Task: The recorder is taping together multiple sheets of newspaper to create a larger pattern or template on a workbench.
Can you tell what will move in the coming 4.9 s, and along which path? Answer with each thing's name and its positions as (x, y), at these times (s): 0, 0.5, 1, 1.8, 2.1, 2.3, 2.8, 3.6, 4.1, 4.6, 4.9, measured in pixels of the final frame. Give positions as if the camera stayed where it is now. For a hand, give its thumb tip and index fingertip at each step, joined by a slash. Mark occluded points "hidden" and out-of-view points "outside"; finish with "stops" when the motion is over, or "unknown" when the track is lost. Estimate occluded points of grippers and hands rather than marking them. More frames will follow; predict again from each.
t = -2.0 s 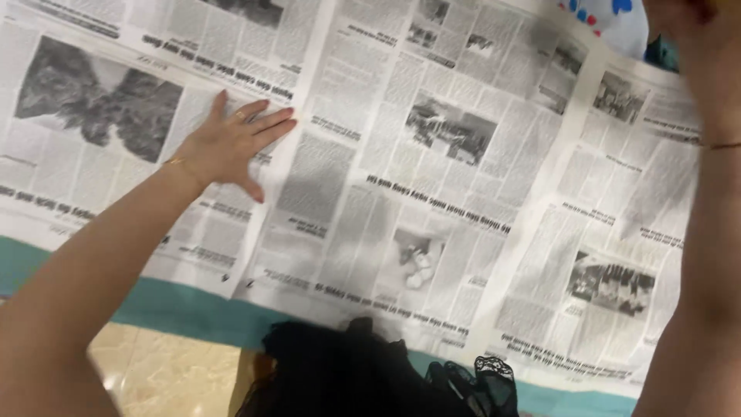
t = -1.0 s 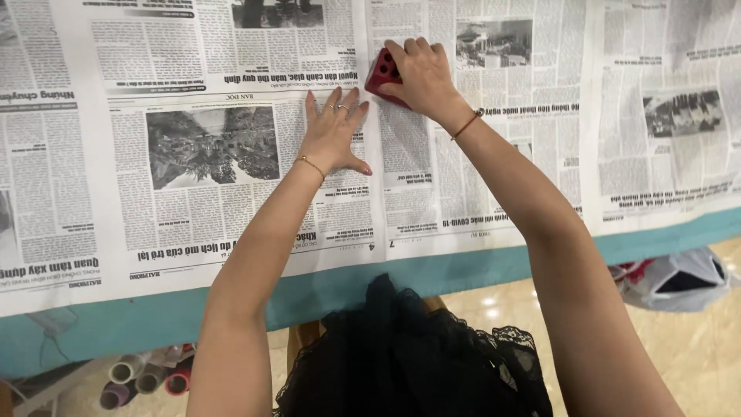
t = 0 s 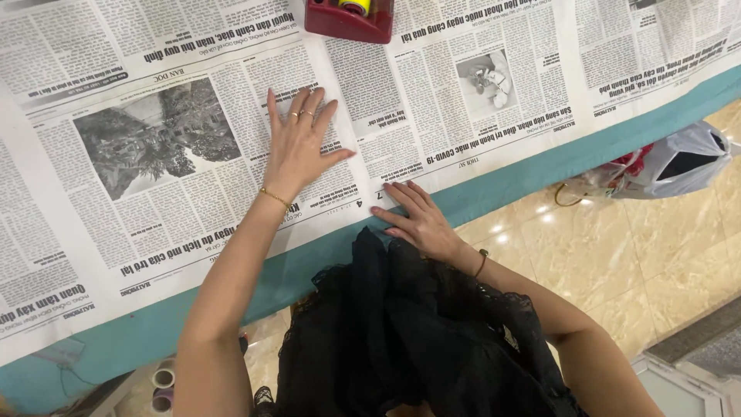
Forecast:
red tape dispenser with yellow roll: (348, 16) (348, 16) (344, 23) (341, 18) (337, 33) (335, 30) (339, 39) (359, 46) (357, 48) (353, 45) (325, 39)
strip of clear tape: hidden hidden hidden hidden hidden hidden hidden (373, 25) (390, 55) (414, 75) (425, 115)
left hand: (352, 155)/(332, 104) (359, 178)/(335, 109) (361, 179)/(336, 110) (359, 179)/(337, 109) (363, 179)/(340, 107) (362, 178)/(339, 107) (344, 121)/(323, 61) (357, 73)/(347, 17) (355, 75)/(344, 21) (361, 72)/outside (352, 151)/(348, 134)
right hand: (386, 232)/(373, 208) (384, 125)/(389, 87) (362, 42)/outside (352, 49)/outside (347, 59)/(349, 7) (347, 59)/(346, 7) (366, 59)/(367, 22) (382, 20)/(384, 29) (396, 53)/(393, 57) (426, 75)/(422, 74) (426, 112)/(426, 109)

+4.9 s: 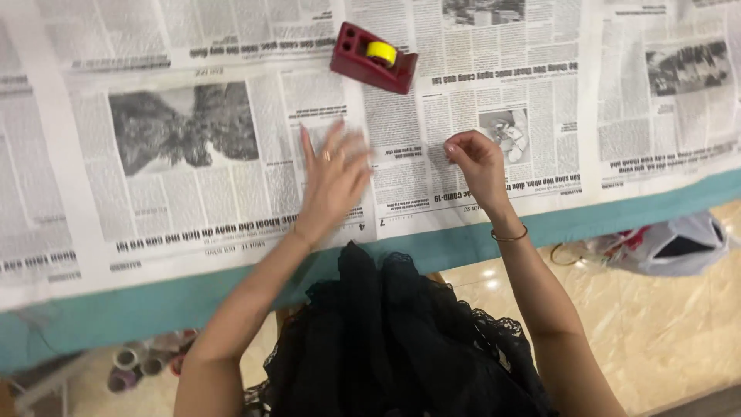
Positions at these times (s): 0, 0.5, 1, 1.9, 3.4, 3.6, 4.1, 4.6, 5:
red tape dispenser with yellow roll: (374, 58) (374, 58) (374, 58) (374, 58) (350, 54) (352, 59) (341, 97) (350, 115) (347, 94)
strip of clear tape: (446, 151) (412, 175) (352, 220) (349, 221) hidden hidden hidden hidden hidden
left hand: (372, 171)/(372, 154) (371, 250)/(359, 229) (371, 249)/(358, 234) (368, 248)/(360, 231) stops
right hand: (448, 148)/(448, 146) (421, 176)/(415, 171) (365, 221)/(344, 217) (360, 225)/(343, 220) (345, 68)/(359, 32) (349, 74)/(361, 37) (345, 113)/(347, 73) (357, 100)/(350, 67) (355, 114)/(361, 69)

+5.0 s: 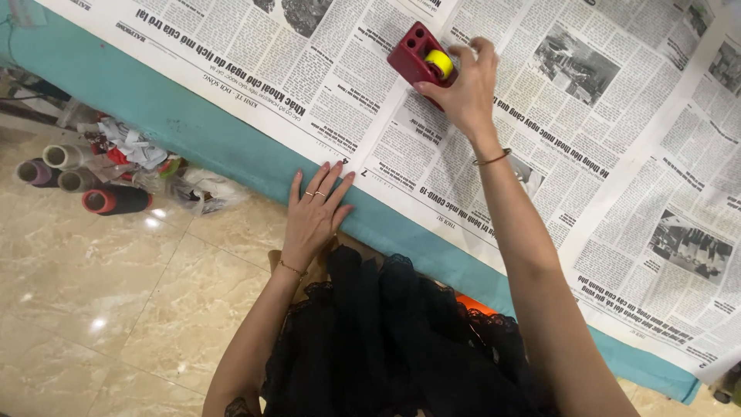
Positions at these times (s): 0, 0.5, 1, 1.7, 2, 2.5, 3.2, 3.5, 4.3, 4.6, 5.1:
red tape dispenser with yellow roll: (425, 64) (426, 68) (426, 67) (433, 76) (433, 76) (433, 76) (433, 76) (433, 76) (433, 76) (461, 93) (462, 95)
left hand: (353, 206)/(352, 174) (351, 204)/(351, 175) (351, 205)/(352, 177) (348, 206)/(348, 182) (348, 206)/(346, 183) (348, 204)/(347, 185) (348, 207)/(351, 182) (349, 207)/(351, 182) (421, 117)/(446, 57) (437, 122)/(459, 80) (437, 122)/(459, 80)
right hand: (418, 89)/(449, 55) (418, 85)/(446, 61) (419, 85)/(446, 59) (360, 170)/(341, 155) (355, 173)/(338, 159) (354, 179)/(345, 162) (352, 177)/(351, 145) (358, 168)/(377, 134) (466, 97)/(469, 102) (481, 103)/(481, 107) (480, 134)/(470, 136)

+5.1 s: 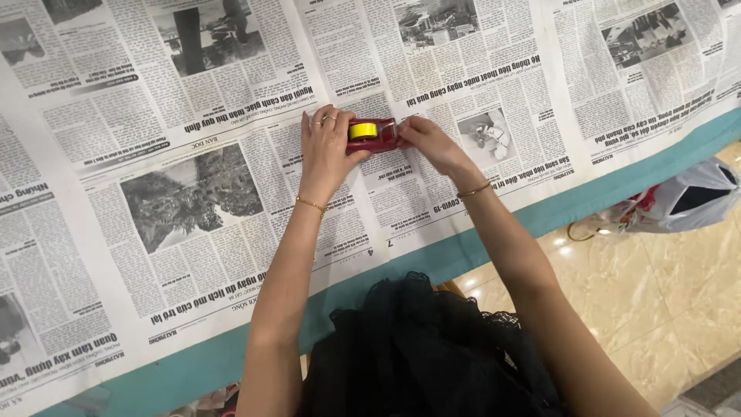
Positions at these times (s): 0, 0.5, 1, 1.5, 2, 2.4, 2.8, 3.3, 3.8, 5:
red tape dispenser with yellow roll: (367, 136) (363, 138) (361, 146) (361, 146) (361, 146) (361, 146) (361, 146) (361, 146) (372, 151) (365, 169)
strip of clear tape: (390, 126) (391, 142) (388, 188) (367, 221) (366, 224) (364, 220) (367, 221) hidden hidden hidden
left hand: (368, 158)/(351, 118) (366, 162)/(348, 122) (357, 209)/(348, 193) (400, 254)/(384, 240) (400, 256)/(385, 242) (397, 258)/(387, 244) (398, 260)/(386, 245) (377, 200)/(349, 175) (380, 168)/(362, 134) (389, 196)/(383, 197)
right hand: (402, 128)/(397, 134) (403, 146)/(402, 151) (398, 189)/(397, 184) (375, 222)/(373, 215) (372, 226)/(371, 216) (370, 230)/(357, 210) (366, 212)/(360, 193) (386, 138)/(384, 130) (393, 133)/(397, 134) (412, 164)/(393, 153)

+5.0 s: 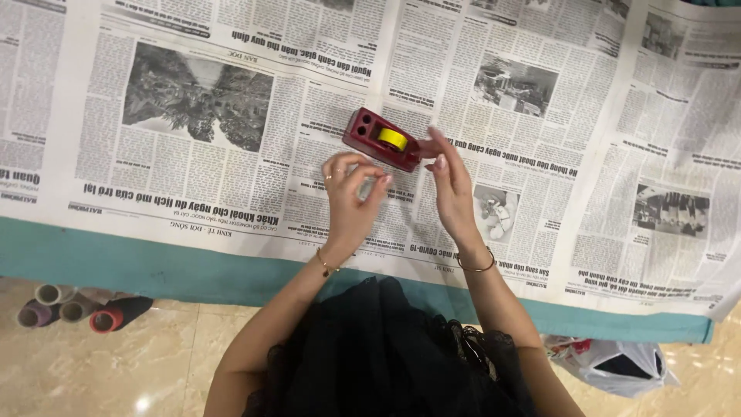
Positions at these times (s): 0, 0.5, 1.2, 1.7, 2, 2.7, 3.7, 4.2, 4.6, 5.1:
red tape dispenser with yellow roll: (386, 140) (385, 137) (294, 152) (240, 103) (238, 103) (238, 103) (238, 103) (238, 103) (238, 103) (248, 103)
strip of clear tape: (427, 147) hidden hidden hidden hidden (347, 184) (349, 185) (355, 185) (355, 185) hidden
left hand: (391, 181)/(384, 180) (376, 207)/(352, 173) (365, 210)/(320, 173) (360, 210)/(317, 172) (342, 210)/(327, 190) (352, 223)/(350, 195) (352, 223)/(349, 197) (352, 222)/(350, 195) (354, 221)/(344, 189) (271, 119)/(216, 51)
right hand: (430, 160)/(419, 142) (387, 151)/(408, 101) (300, 167)/(258, 114) (247, 117)/(200, 45) (335, 140)/(351, 156) (344, 174)/(362, 181) (346, 192)/(365, 178) (354, 166)/(380, 155) (321, 105)/(323, 91) (257, 78)/(268, 78)

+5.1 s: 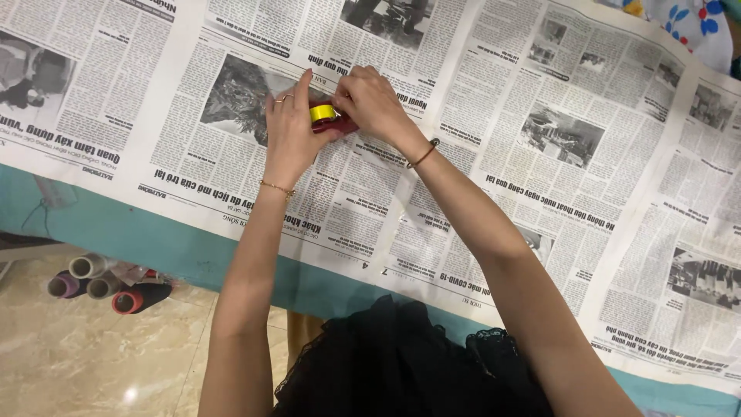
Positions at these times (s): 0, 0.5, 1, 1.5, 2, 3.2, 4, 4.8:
strip of clear tape: hidden (363, 100) (360, 115) (403, 135) (402, 194) (403, 198) (405, 202) (408, 193)
left hand: (340, 136)/(308, 71) (339, 137)/(310, 74) (340, 137)/(311, 75) (347, 133)/(315, 74) (399, 233)/(402, 209) (396, 207)/(399, 199) (400, 235)/(402, 220) (400, 234)/(404, 214)
right hand: (336, 98)/(345, 99) (370, 90)/(375, 100) (366, 116)/(367, 121) (410, 136)/(406, 138) (405, 193)/(408, 192) (412, 191)/(408, 180) (407, 191)/(413, 189) (402, 196)/(417, 183)

